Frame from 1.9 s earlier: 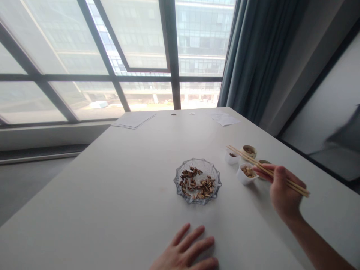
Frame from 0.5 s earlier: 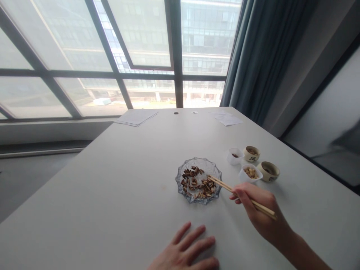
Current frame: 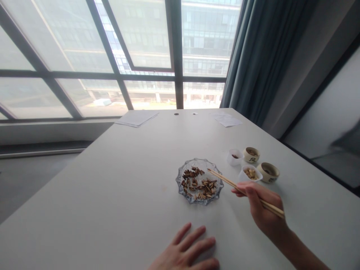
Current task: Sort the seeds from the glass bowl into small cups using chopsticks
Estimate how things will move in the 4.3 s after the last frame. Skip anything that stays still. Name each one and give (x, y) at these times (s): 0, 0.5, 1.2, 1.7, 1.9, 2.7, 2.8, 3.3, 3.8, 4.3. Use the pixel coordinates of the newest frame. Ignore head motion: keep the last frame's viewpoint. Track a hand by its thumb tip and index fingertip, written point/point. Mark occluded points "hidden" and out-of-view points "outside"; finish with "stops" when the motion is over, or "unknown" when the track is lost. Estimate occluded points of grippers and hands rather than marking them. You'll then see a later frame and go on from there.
pair of wooden chopsticks: (245, 192) (273, 176) (245, 190) (238, 188) (236, 188) (237, 189) (238, 189) (275, 172) (254, 183) (236, 188)
right hand: (246, 186)/(237, 192) (271, 170)/(263, 171) (246, 186)/(237, 190) (240, 185)/(231, 189) (236, 185)/(229, 190) (236, 187)/(230, 192) (238, 187)/(231, 192) (280, 164)/(268, 167) (259, 177)/(248, 179) (239, 183)/(230, 186)

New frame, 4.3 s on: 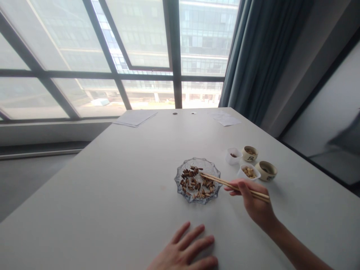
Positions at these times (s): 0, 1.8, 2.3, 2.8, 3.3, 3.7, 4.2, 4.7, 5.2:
pair of wooden chopsticks: (235, 187) hidden (210, 171) (211, 170) (221, 173) (242, 183) (234, 187) (231, 190) (268, 173)

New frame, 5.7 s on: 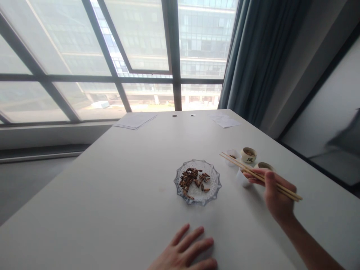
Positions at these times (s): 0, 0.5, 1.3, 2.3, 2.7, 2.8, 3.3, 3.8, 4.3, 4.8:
pair of wooden chopsticks: (259, 176) (234, 191) (273, 171) (233, 196) (234, 196) (244, 192) (270, 173) (241, 190) (235, 195) (235, 194)
right hand: (265, 171)/(253, 172) (236, 187)/(226, 191) (281, 164)/(265, 165) (238, 191)/(226, 199) (240, 189)/(228, 196) (250, 184)/(237, 190) (275, 165)/(261, 167) (246, 184)/(234, 188) (241, 186)/(230, 196) (242, 185)/(231, 194)

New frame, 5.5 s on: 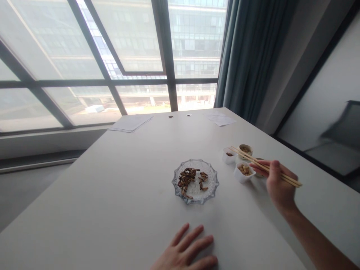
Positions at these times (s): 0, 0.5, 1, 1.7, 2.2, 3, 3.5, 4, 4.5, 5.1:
pair of wooden chopsticks: (265, 167) (240, 186) (236, 188) (266, 168) (235, 187) (242, 184) (262, 172) (236, 188) (236, 191) (263, 169)
right hand: (272, 159)/(258, 163) (244, 177)/(234, 184) (240, 179)/(231, 187) (271, 160)/(259, 164) (237, 182)/(227, 185) (247, 177)/(235, 181) (265, 167)/(253, 167) (237, 184)/(226, 186) (236, 185)/(226, 188) (267, 162)/(255, 164)

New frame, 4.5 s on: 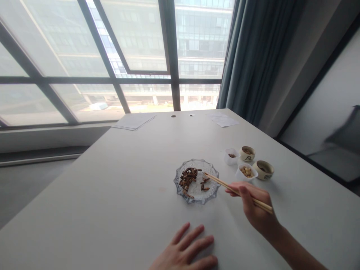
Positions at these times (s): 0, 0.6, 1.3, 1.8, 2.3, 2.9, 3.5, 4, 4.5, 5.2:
pair of wooden chopsticks: (238, 192) (266, 171) (239, 190) (239, 190) (272, 170) (257, 176) (239, 190) (233, 188) (234, 186) (253, 178)
right hand: (238, 187)/(228, 189) (271, 165)/(258, 167) (241, 184)/(231, 190) (243, 182)/(232, 187) (283, 162)/(264, 166) (265, 168)/(251, 172) (237, 184)/(230, 193) (232, 186)/(226, 189) (236, 181)/(227, 185) (260, 171)/(247, 173)

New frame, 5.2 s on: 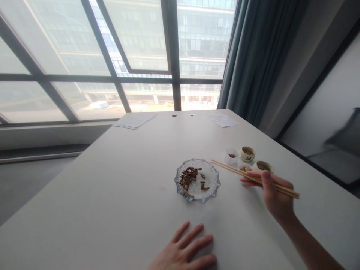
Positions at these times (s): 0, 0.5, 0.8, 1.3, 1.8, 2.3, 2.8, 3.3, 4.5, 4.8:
pair of wooden chopsticks: (254, 178) (237, 188) (237, 187) (234, 187) (232, 187) (265, 172) (268, 172) (238, 191) (267, 170) (257, 181)
right hand: (261, 171)/(248, 174) (240, 179)/(231, 185) (240, 179)/(231, 185) (237, 179)/(228, 184) (234, 181)/(226, 184) (271, 164)/(258, 167) (271, 163)/(259, 167) (238, 183)/(230, 191) (272, 162)/(261, 165) (265, 171)/(250, 177)

